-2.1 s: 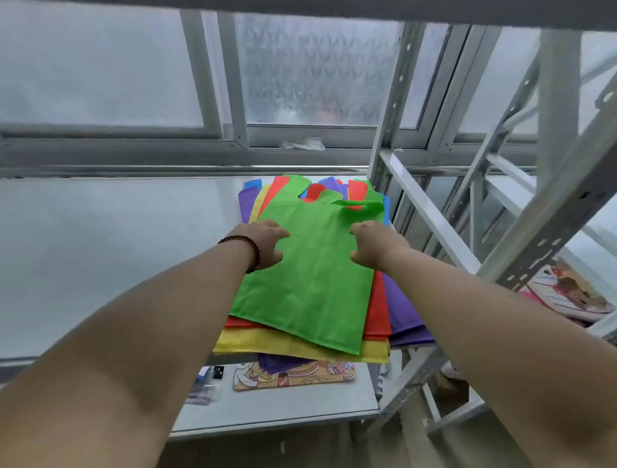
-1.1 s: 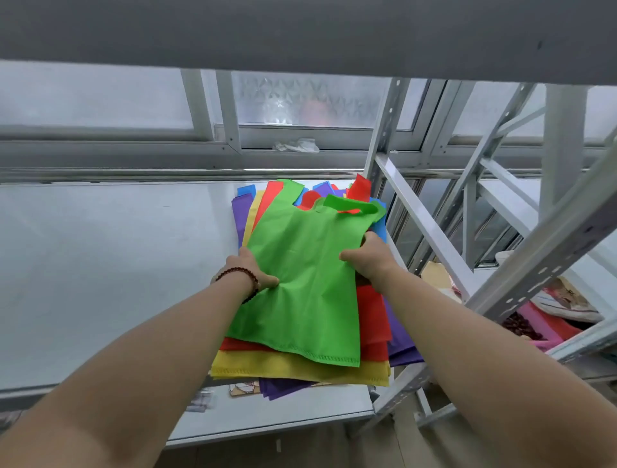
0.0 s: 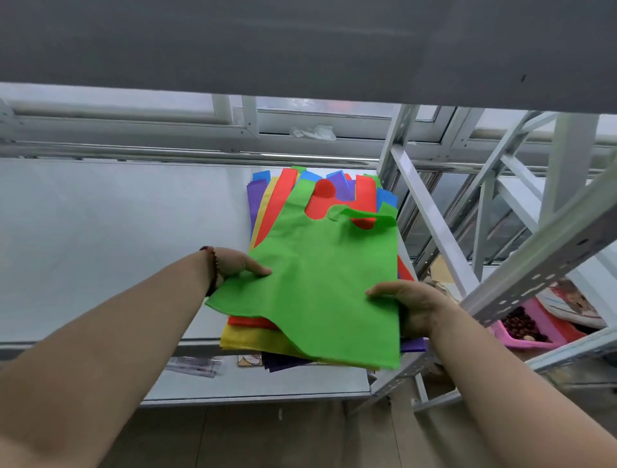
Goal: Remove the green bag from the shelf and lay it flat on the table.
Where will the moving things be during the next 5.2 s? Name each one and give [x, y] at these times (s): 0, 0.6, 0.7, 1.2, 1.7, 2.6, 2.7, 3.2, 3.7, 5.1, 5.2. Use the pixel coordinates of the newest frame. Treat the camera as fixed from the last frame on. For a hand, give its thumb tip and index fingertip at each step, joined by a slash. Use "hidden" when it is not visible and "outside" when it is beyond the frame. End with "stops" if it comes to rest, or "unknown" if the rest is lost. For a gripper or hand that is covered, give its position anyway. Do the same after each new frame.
green fabric bag: [318, 280] [312, 307] [314, 304] [323, 317] [455, 427] outside outside outside outside outside outside
left hand: [267, 278]/[273, 287] [262, 309]/[265, 302] [260, 311]/[265, 302] [257, 330]/[263, 322] [318, 398]/[324, 380] outside outside outside outside outside outside
right hand: [366, 299]/[357, 293] [364, 260]/[356, 257] [366, 256]/[359, 251] [393, 271]/[389, 253] outside outside outside outside outside outside outside

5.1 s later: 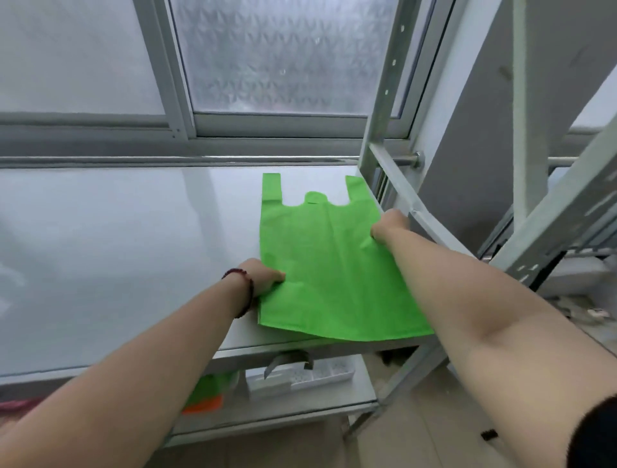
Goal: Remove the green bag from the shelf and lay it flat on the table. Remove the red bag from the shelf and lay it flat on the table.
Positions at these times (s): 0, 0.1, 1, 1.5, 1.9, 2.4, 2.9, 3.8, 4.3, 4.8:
green fabric bag: [330, 265] [332, 261] [245, 227] stops
left hand: [284, 275]/[272, 276] [286, 270]/[277, 270] outside unknown
right hand: [378, 230]/[384, 228] [379, 222]/[382, 220] [160, 196]/[149, 170] outside unknown

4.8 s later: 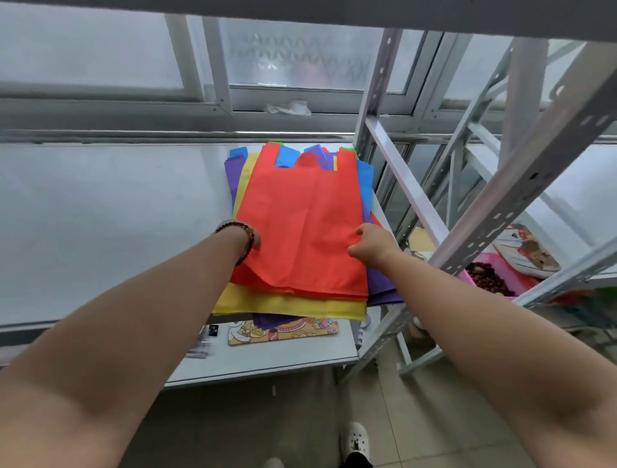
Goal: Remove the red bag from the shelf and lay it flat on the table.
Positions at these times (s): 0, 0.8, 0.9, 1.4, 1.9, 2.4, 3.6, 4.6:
red fabric bag: [304, 227] [309, 227] [311, 225] [299, 224] [286, 289] [481, 329] outside outside
left hand: [253, 245]/[243, 245] [272, 240]/[253, 237] [274, 244]/[277, 249] [224, 247]/[230, 251] [231, 306]/[237, 295] [367, 358]/[371, 350] outside outside
right hand: [353, 247]/[358, 235] [359, 243]/[363, 242] [358, 238]/[370, 245] [349, 204]/[334, 221] [334, 227]/[333, 217] outside outside outside

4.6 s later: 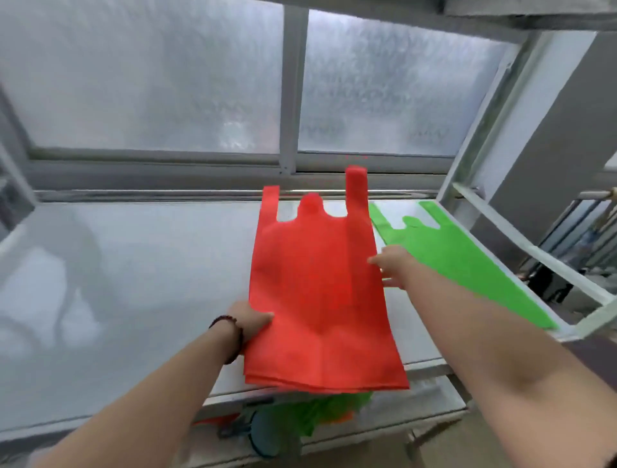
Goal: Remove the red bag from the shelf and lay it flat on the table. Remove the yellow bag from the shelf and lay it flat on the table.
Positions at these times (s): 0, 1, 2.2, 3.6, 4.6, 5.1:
red fabric bag: [320, 294] [345, 278] stops
left hand: [273, 317]/[268, 314] [259, 259]/[231, 253] unknown
right hand: [369, 266]/[372, 262] [377, 210]/[366, 201] unknown

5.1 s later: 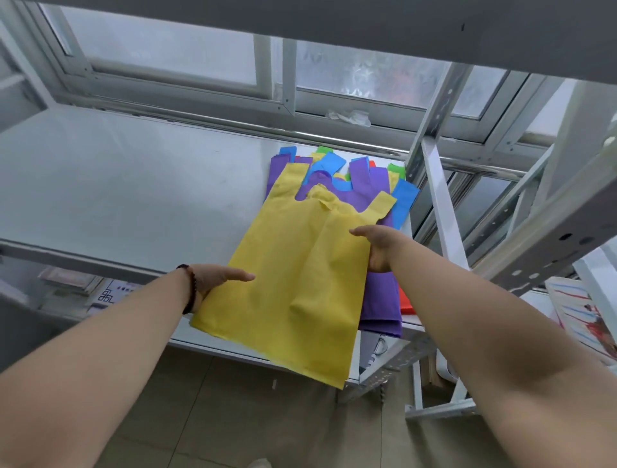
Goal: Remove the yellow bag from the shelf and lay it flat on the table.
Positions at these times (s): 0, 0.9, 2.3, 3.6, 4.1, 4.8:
yellow fabric bag: [299, 275] [266, 333] outside outside outside outside
left hand: [257, 287]/[257, 292] [213, 357]/[233, 350] outside outside outside outside
right hand: [347, 234]/[345, 239] [331, 292]/[342, 283] outside outside outside outside

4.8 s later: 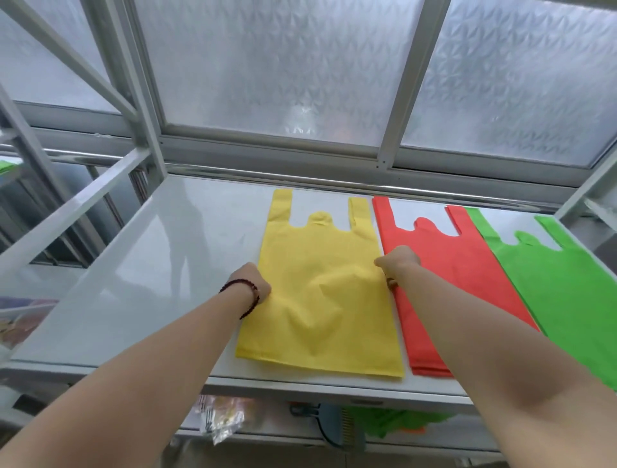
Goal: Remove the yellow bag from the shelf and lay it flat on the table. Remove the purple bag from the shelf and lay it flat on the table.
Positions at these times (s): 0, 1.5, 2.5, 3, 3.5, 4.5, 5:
yellow fabric bag: [321, 294] [280, 222] stops
right hand: [382, 263]/[386, 268] outside outside outside outside outside outside

